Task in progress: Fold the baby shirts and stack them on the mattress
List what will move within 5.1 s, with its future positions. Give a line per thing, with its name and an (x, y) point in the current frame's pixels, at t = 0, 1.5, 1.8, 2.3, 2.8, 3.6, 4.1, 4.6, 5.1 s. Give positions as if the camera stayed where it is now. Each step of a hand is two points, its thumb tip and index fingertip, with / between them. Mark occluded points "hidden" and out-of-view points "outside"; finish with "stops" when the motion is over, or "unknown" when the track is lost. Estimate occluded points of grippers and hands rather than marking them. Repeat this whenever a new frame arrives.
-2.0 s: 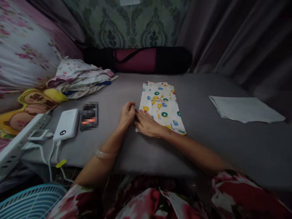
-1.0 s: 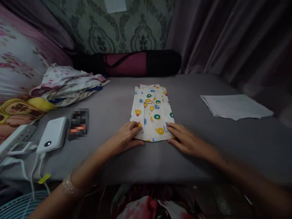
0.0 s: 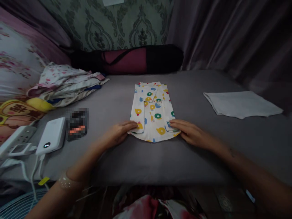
white baby shirt with colorful print: (152, 112) (152, 103) stops
left hand: (128, 132)/(139, 127) (136, 116)/(136, 109) (147, 123)/(147, 113) (142, 120)/(143, 111) (138, 120)/(138, 109) (125, 113)/(128, 106) (121, 108)/(123, 103) (126, 108)/(127, 104) (149, 109)/(149, 100)
right hand: (180, 132)/(169, 126) (171, 116)/(168, 108) (163, 123)/(158, 113) (162, 120)/(155, 111) (158, 119)/(148, 111) (148, 120)/(138, 113) (134, 122)/(127, 115) (139, 114)/(132, 106) (152, 108)/(150, 98)

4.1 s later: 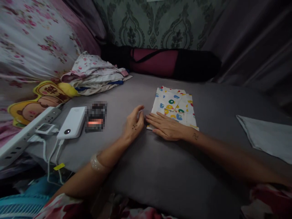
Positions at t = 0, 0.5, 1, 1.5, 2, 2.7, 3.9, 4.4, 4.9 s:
white baby shirt with colorful print: (172, 112) (172, 112) (172, 112) (172, 112) (172, 112) (175, 114) (177, 127) (175, 118) (173, 114)
left hand: (143, 112)/(145, 107) (148, 114)/(149, 109) (171, 120)/(171, 110) (172, 120)/(168, 110) (166, 117)/(161, 108) (161, 133)/(161, 129) (145, 141)/(158, 138) (156, 107)/(157, 108) (156, 101)/(157, 103)
right hand: (153, 131)/(146, 121) (160, 123)/(154, 113) (174, 119)/(174, 108) (178, 119)/(177, 108) (183, 117)/(184, 108) (192, 142)/(188, 131) (216, 161)/(199, 150) (201, 116)/(196, 117) (193, 108)/(192, 110)

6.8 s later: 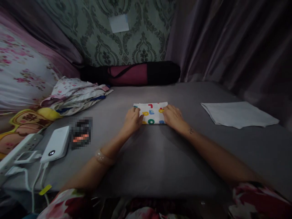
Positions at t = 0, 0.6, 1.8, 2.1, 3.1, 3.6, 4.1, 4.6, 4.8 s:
left hand: (143, 116)/(141, 112) (152, 117)/(150, 110) (150, 110)/(150, 104) (151, 112)/(150, 107) (146, 109)/(140, 105) (143, 108)/(138, 105) (145, 109)/(139, 104) (147, 111)/(142, 106) (148, 108)/(143, 106)
right hand: (163, 113)/(162, 111) (153, 115)/(152, 108) (154, 110)/(153, 103) (153, 112)/(153, 105) (158, 108)/(160, 103) stops

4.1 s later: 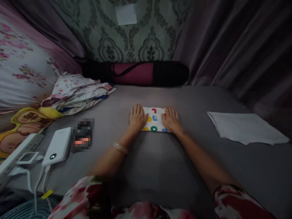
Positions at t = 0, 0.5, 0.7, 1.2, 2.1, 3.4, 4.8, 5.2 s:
left hand: (148, 114)/(143, 108) (150, 117)/(145, 110) (151, 114)/(146, 109) (147, 112)/(145, 109) (137, 107)/(139, 105) (150, 115)/(149, 109) (142, 110)/(142, 107) (145, 108)/(146, 105)
right hand: (162, 115)/(166, 108) (161, 116)/(165, 110) (161, 115)/(165, 109) (161, 114)/(164, 109) (144, 117)/(147, 109) (152, 117)/(153, 110) (168, 111)/(167, 110) (169, 112)/(167, 106)

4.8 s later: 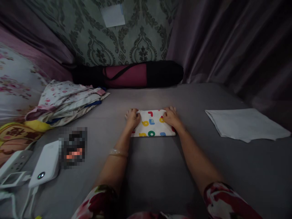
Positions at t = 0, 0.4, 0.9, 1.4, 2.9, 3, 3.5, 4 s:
white baby shirt with colorful print: (152, 123) (152, 122) (155, 113) (154, 116) (152, 119) stops
left hand: (138, 114)/(138, 111) (140, 112)/(141, 110) (138, 102)/(137, 100) (136, 123)/(144, 124) unknown
right hand: (165, 113)/(164, 111) (166, 115)/(164, 108) (175, 106)/(172, 105) (174, 121)/(166, 122) (152, 118)/(151, 110) (152, 118)/(151, 110) (151, 115)/(149, 108) (151, 115)/(151, 108)

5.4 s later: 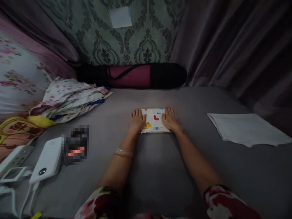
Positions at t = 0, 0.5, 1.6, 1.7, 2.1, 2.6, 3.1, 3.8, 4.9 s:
left hand: (145, 115)/(140, 110) (141, 111)/(141, 109) (130, 107)/(135, 109) (131, 107)/(135, 109) (148, 113)/(150, 109) (152, 117)/(148, 111) (149, 116)/(142, 110) (145, 116)/(141, 112) (139, 117)/(136, 120)
right hand: (163, 114)/(166, 109) (160, 116)/(162, 110) (138, 117)/(141, 110) (138, 117)/(141, 110) (154, 116)/(152, 108) (156, 117)/(156, 110) (160, 115)/(163, 109) (168, 112)/(167, 110) (171, 118)/(175, 120)

